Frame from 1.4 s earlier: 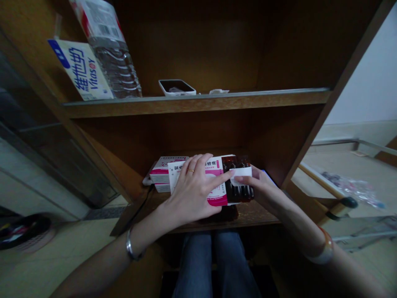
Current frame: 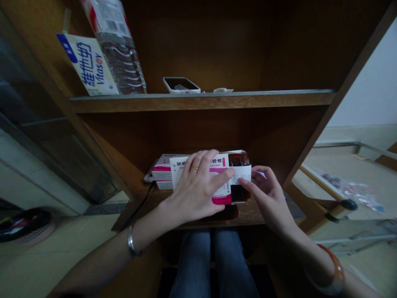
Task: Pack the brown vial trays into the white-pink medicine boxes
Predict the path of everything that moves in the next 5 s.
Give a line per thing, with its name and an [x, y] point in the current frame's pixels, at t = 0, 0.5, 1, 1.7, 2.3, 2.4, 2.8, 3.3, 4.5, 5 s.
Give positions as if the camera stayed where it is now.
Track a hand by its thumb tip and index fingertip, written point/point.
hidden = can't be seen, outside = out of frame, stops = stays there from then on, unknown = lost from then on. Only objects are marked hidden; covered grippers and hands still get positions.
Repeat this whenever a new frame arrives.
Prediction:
white-pink medicine box: [201, 179] [209, 170] [212, 165] [211, 165] [212, 174] [211, 174] [216, 181] [220, 177] [222, 156] [218, 162]
left hand: [225, 195]/[232, 171] [225, 190]/[240, 168] [230, 184]/[243, 147] [228, 185]/[246, 161] [233, 195]/[246, 172] [234, 195]/[247, 171] [237, 198]/[246, 175] [244, 197]/[255, 179] [216, 163]/[216, 152] unknown
right hand: [240, 179]/[250, 174] [237, 180]/[246, 173] [243, 185]/[236, 168] [246, 182]/[253, 151] [254, 180]/[251, 159] [251, 181]/[251, 159] [251, 190]/[265, 166] [257, 194]/[264, 168] [227, 149]/[225, 149] [221, 155]/[220, 157]

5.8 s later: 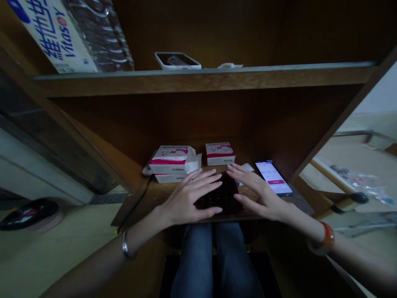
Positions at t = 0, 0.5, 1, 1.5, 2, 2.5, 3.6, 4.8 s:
brown vial tray: [220, 194] [220, 194] [220, 194] [220, 194] [220, 194] [219, 192] [226, 181] [225, 185]
left hand: [219, 210]/[224, 183] [217, 209]/[223, 191] [219, 212]/[224, 192] [221, 215]/[224, 192] [221, 213]/[214, 179] [218, 213]/[208, 174] [224, 210]/[214, 159] [229, 203]/[219, 181]
right hand: [236, 197]/[227, 172] [232, 209]/[222, 190] [231, 212]/[223, 191] [231, 218]/[223, 192] [231, 217]/[230, 185] [233, 214]/[233, 180] [237, 188]/[231, 179] [224, 204]/[228, 177]

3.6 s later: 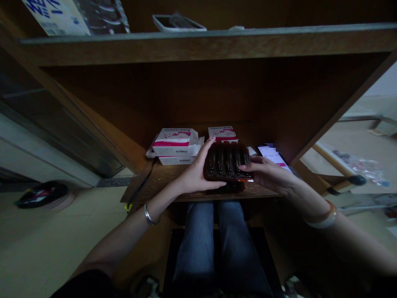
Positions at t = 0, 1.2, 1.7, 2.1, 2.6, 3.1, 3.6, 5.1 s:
brown vial tray: [228, 161] [226, 166] [230, 149] [228, 150] [228, 150] [234, 154] [224, 143] [233, 163]
left hand: [225, 188]/[216, 140] [230, 182]/[220, 163] [219, 152]/[222, 145] [217, 152]/[220, 145] [219, 158]/[215, 136] [214, 166]/[226, 139] [218, 159]/[204, 139] [199, 143]/[223, 147]
right hand: [239, 167]/[232, 160] [225, 183]/[230, 158] [233, 156]/[233, 141] [232, 157]/[231, 141] [232, 157]/[232, 142] [242, 143]/[236, 146] [255, 129]/[231, 145] [244, 163]/[234, 146]

